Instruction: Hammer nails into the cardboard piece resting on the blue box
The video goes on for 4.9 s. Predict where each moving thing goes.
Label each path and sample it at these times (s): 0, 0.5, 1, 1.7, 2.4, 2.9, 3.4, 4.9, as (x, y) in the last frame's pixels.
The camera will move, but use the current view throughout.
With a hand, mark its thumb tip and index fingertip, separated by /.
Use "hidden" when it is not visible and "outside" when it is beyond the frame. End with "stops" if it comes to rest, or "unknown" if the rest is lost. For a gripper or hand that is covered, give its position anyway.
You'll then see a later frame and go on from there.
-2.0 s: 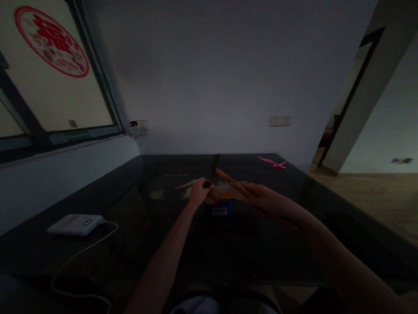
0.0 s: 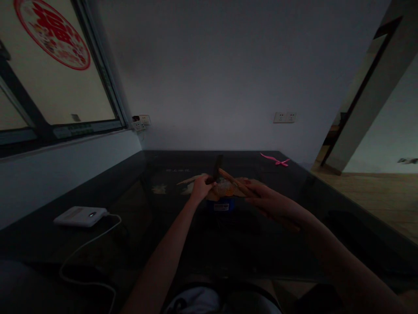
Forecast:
wooden-handled hammer: (238, 184) (238, 183) (240, 182) (242, 178) (243, 184) (238, 187) (243, 187) (248, 184)
left hand: (214, 184)/(215, 181) (215, 183)/(214, 181) (215, 183)/(214, 181) (215, 182)/(215, 179) (214, 180)/(215, 178) (215, 181)/(215, 180) (213, 178)/(213, 173) (216, 171)/(216, 170)
right hand: (246, 200)/(238, 190) (245, 200)/(236, 190) (245, 200)/(237, 189) (248, 192)/(244, 195) (246, 199)/(241, 193) (241, 204)/(236, 195) (244, 201)/(241, 197) (248, 198)/(246, 194)

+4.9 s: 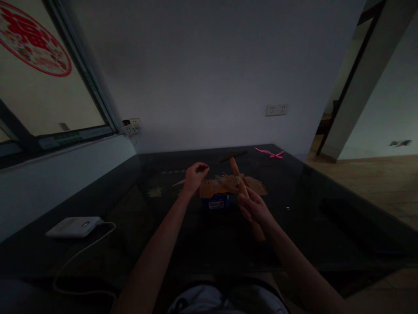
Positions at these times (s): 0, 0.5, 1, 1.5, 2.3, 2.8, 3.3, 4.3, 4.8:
wooden-handled hammer: (240, 181) (239, 182) (233, 179) (231, 177) (234, 173) (229, 177) (228, 178) (222, 179) (222, 182)
left hand: (208, 170)/(208, 169) (211, 177)/(210, 176) (210, 177)/(210, 176) (210, 179)/(210, 178) (211, 180)/(211, 178) (206, 181)/(206, 176) (204, 179)/(205, 179) stops
right hand: (239, 195)/(238, 190) (239, 195)/(237, 190) (235, 195)/(233, 190) (237, 191)/(232, 186) (240, 188)/(237, 187) (234, 192)/(229, 188) (233, 193)/(227, 188) (229, 195)/(223, 191) (229, 197)/(222, 192)

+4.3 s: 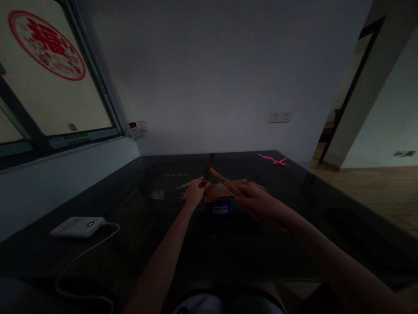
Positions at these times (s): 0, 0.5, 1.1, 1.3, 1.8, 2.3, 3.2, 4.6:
wooden-handled hammer: (229, 184) (228, 186) (228, 185) (228, 187) (230, 183) (234, 183) (234, 185) (253, 184)
left hand: (209, 184)/(210, 184) (209, 184)/(209, 184) (209, 184)/(209, 185) (209, 184)/(209, 184) (209, 184)/(209, 185) (212, 183)/(212, 182) (213, 185)/(212, 184) (224, 234)/(225, 230)
right hand: (235, 200)/(229, 196) (235, 202)/(228, 197) (234, 201)/(227, 194) (235, 202)/(228, 197) (237, 199)/(230, 193) (239, 196)/(235, 194) (241, 201)/(233, 195) (255, 200)/(250, 192)

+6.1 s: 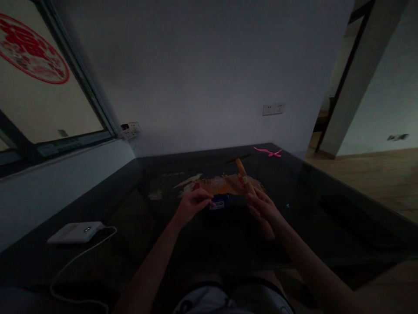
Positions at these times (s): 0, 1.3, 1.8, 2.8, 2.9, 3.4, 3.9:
wooden-handled hammer: (246, 181) (243, 182) (234, 174) (235, 178) (235, 176) (234, 180) (235, 175)
left hand: (210, 200)/(212, 198) (214, 177)/(214, 176) (213, 180)/(213, 178) (214, 182)/(213, 181) (214, 182)/(214, 180) (214, 182)/(214, 181) (210, 184)/(209, 175)
right hand: (248, 195)/(245, 190) (244, 197)/(241, 191) (240, 189)/(234, 184) stops

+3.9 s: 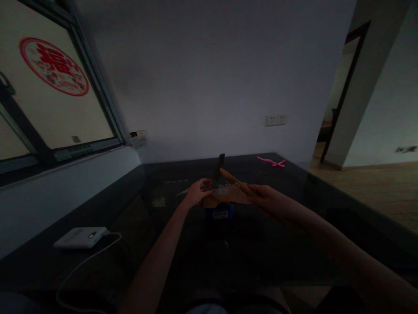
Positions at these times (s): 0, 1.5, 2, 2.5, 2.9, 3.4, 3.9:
wooden-handled hammer: (239, 184) (233, 190) (236, 188) (234, 189) (235, 189) (235, 189) (240, 189)
right hand: (246, 199)/(240, 196) (240, 206)/(236, 204) (242, 203)/(235, 199) (241, 205)/(234, 200) (241, 206)/(236, 202) (240, 206)/(236, 203) (246, 206)/(240, 198)

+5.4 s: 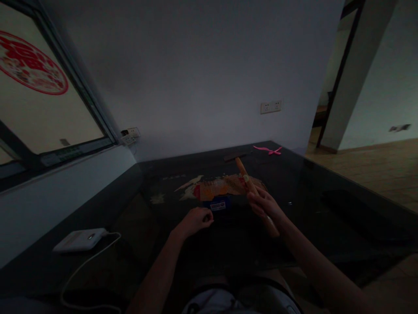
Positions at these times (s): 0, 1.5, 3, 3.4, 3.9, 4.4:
wooden-handled hammer: (247, 179) (247, 179) (240, 170) (236, 169) (237, 174) (237, 175)
left hand: (212, 222)/(212, 222) (210, 207)/(211, 202) (217, 181)/(217, 179) stops
right hand: (248, 194)/(244, 188) (249, 193)/(244, 187) (247, 188)/(241, 183) (245, 185)/(246, 186) (245, 190)/(243, 188) (246, 192)/(242, 187)

